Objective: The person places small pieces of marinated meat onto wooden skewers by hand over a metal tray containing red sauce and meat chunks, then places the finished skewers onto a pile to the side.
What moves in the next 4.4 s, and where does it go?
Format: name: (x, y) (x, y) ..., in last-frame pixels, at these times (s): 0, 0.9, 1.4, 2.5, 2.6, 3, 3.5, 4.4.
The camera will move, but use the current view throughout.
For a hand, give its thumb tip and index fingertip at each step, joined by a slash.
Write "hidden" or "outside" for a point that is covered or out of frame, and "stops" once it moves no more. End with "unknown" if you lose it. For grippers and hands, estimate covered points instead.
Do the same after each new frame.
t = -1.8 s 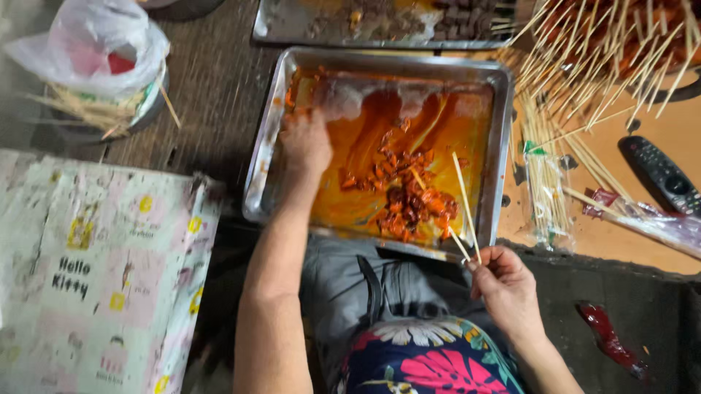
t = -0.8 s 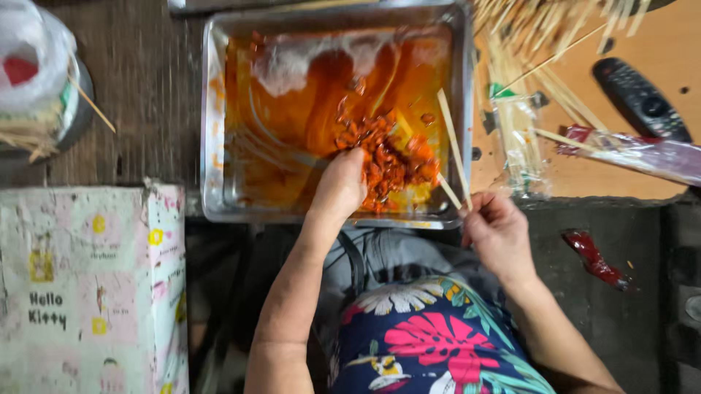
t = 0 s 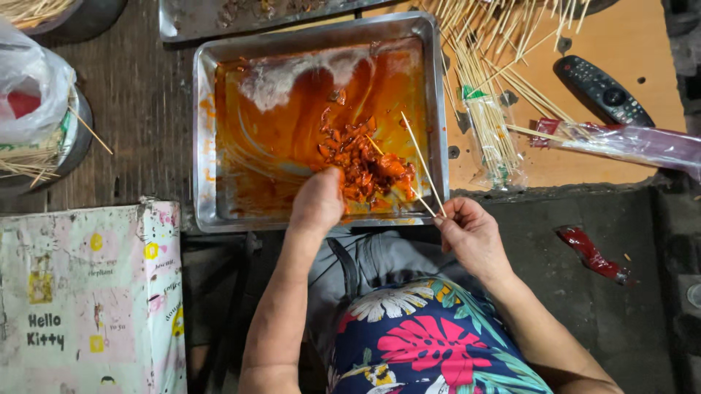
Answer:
wooden skewer with marinated meat: (399, 173) (369, 192) (368, 194) (427, 163) (428, 162) (403, 173) (382, 187) (373, 194)
wooden skewer: (423, 163) (391, 183) (390, 182) (457, 156) (458, 156) (430, 168) (407, 178) (399, 183)
left hand: (334, 193)/(335, 188) (318, 147)/(319, 139) (321, 155)/(320, 147) (374, 175)/(381, 169) (383, 167)/(389, 164) (344, 143)/(348, 135) (331, 143)/(330, 130) (334, 155)/(338, 153)
right hand: (438, 217)/(440, 216) (419, 232)/(419, 229) (417, 231)/(418, 228) (468, 215)/(471, 214) (469, 215)/(472, 214) (448, 223)/(450, 221) (429, 228)/(431, 225) (423, 234)/(425, 229)

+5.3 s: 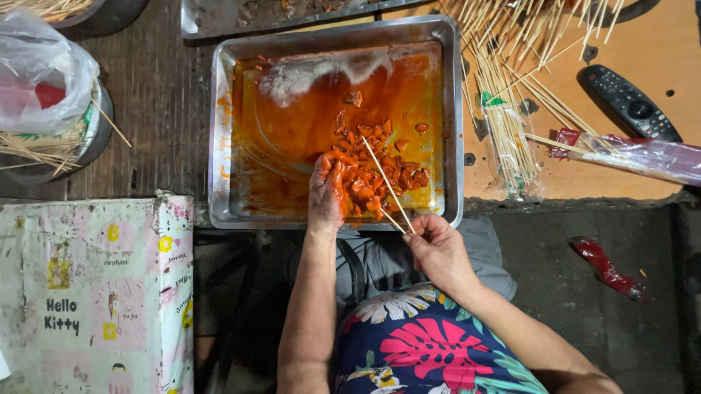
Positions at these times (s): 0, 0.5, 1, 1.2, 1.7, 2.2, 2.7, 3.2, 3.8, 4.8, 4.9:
wooden skewer with marinated meat: (367, 197) (379, 184) (463, 95) outside outside hidden hidden hidden hidden hidden hidden
wooden skewer: (388, 184) (403, 171) (522, 110) outside outside (555, 40) (446, 151) (437, 163) (434, 169) (429, 166) (425, 167)
left hand: (337, 168)/(340, 153) (307, 164)/(295, 143) (351, 193)/(340, 170) (350, 193)/(340, 171) (352, 182)/(344, 164) (336, 185)/(329, 166) (336, 157)/(344, 136) (350, 162)/(347, 156) (344, 158)/(346, 150) (334, 169)/(337, 156) (339, 175)/(341, 161)
right hand: (406, 237)/(409, 233) (423, 227)/(425, 222) (504, 170)/(507, 173) (575, 75)/(580, 83) outside (529, 78)/(519, 78) (464, 206)/(455, 194) (458, 213)/(449, 203) (458, 219)/(449, 209) (454, 216)/(445, 208) (451, 216)/(441, 207)

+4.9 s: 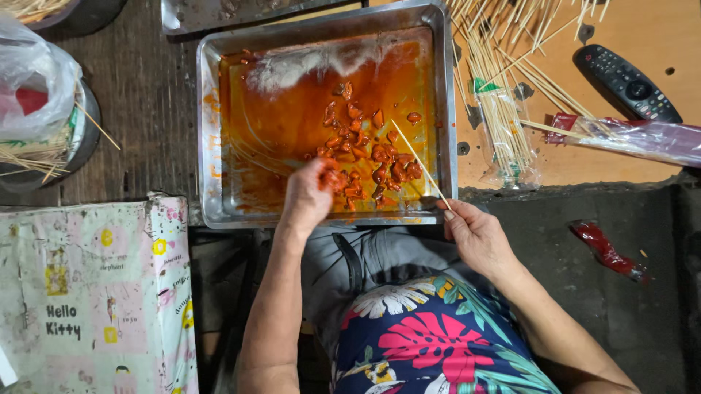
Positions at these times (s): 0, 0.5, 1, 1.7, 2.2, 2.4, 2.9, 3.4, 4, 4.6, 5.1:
wooden skewer: (421, 165) (429, 164) (414, 176) (384, 201) (381, 205) (383, 205) (398, 178) (419, 171) (399, 182) (383, 198) (378, 197)
left hand: (332, 176)/(334, 161) (346, 193)/(352, 179) (360, 171)/(362, 154) (335, 151)/(332, 143) (344, 160)/(347, 154) (352, 162)/(353, 154) (383, 169)/(385, 156) (384, 152)/(387, 147) (354, 137)/(361, 130) (334, 136)/(342, 128) (346, 148)/(353, 140)
right hand: (448, 215)/(437, 206) (453, 216)/(443, 209) (444, 224)/(435, 224) (424, 241)/(415, 243) (410, 243)/(401, 250) (407, 239)/(398, 245) (423, 219)/(412, 224) (442, 213)/(433, 221) (432, 229)/(421, 233) (412, 236)/(403, 242) (403, 239)/(393, 243)

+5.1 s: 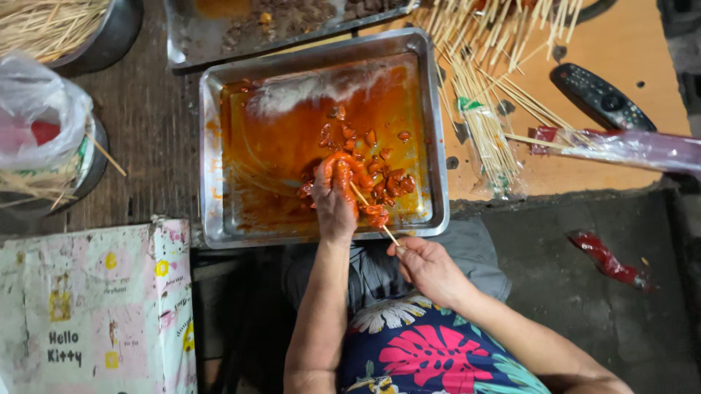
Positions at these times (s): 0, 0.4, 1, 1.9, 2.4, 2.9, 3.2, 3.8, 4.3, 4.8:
wooden skewer: (373, 212) (363, 206) (400, 197) (391, 202) (368, 213) (356, 210) (357, 204) (355, 199) (355, 203) (432, 136)
left hand: (341, 166)/(347, 159) (353, 186)/(361, 181) (391, 212)/(389, 210) (317, 169)/(322, 163) (321, 173)/(325, 168) (326, 182)/(326, 176) (313, 178)/(325, 166) (306, 176)/(326, 161) (323, 168)/(327, 157) (338, 191)/(331, 184)
right hand: (399, 252)/(390, 257) (393, 247)/(385, 253) (427, 242)/(418, 248) (433, 245)/(419, 245) (412, 251)/(402, 256) (393, 248)/(384, 252) (399, 244)/(389, 240) (394, 243)/(387, 233) (384, 247)/(373, 241) (463, 192)/(459, 179)

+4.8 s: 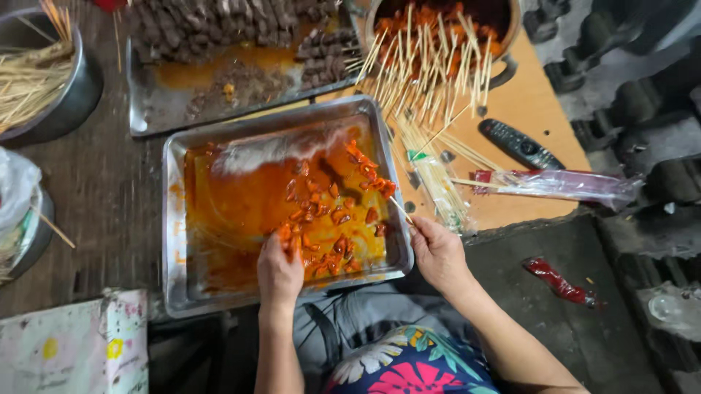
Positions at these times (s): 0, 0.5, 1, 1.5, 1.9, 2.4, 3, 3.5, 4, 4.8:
wooden skewer: (378, 182) (431, 106) outside hidden hidden hidden hidden hidden hidden hidden
wooden skewer: hidden hidden hidden hidden hidden (458, 108) (469, 130) (385, 217) (355, 241) (371, 227)
long purple and clear plastic bag: (556, 186) (556, 186) (556, 186) (556, 186) (556, 186) (558, 197) (523, 196) stops
left hand: (296, 239)/(288, 234) (305, 240)/(297, 229) (301, 242)/(293, 231) (303, 237)/(297, 225) (302, 238)/(295, 225) (302, 232)/(296, 221) (242, 256)/(238, 244) (275, 241)/(269, 230) (260, 231)/(256, 219) (285, 247)/(281, 235)
right hand: (412, 229)/(407, 218) (455, 178)/(444, 186) (457, 12)/(450, 3) (475, 152)/(476, 146) (460, 134)/(462, 137) (445, 123)/(452, 129) (475, 165)/(473, 176) (412, 264)/(410, 271) (391, 279)/(391, 282) (399, 269)/(400, 275)

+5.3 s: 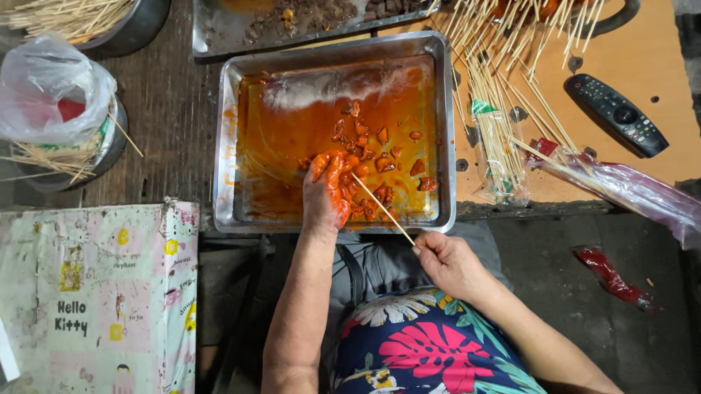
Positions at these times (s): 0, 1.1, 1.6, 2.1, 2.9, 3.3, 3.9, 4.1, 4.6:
wooden skewer: (383, 209) (383, 193) (447, 176) (420, 186) (411, 192) (408, 204) (387, 214) (387, 213) (393, 195)
piece of marinated meat: (344, 166) (390, 201) (452, 186) (427, 198) (419, 204) (413, 210) (397, 224) (396, 221) (403, 209)
piece of marinated meat: hidden hidden hidden hidden (386, 212) (368, 204) (351, 176) (352, 175) (394, 188)
left hand: (335, 159)/(337, 153) (391, 194)/(396, 185) (389, 144)/(395, 137) (349, 194)/(352, 191) (380, 222)/(389, 214) (369, 215)/(375, 206) (354, 182)/(355, 171) (354, 184)/(356, 171) (384, 202)/(395, 187)
right hand: (417, 250)/(421, 255) (412, 239)/(411, 243) (466, 221)/(462, 230) (443, 232)/(443, 239) (435, 237)/(436, 242) (435, 243)/(434, 248) (421, 253)/(421, 259) (419, 250)/(419, 255) (426, 239)/(423, 243)

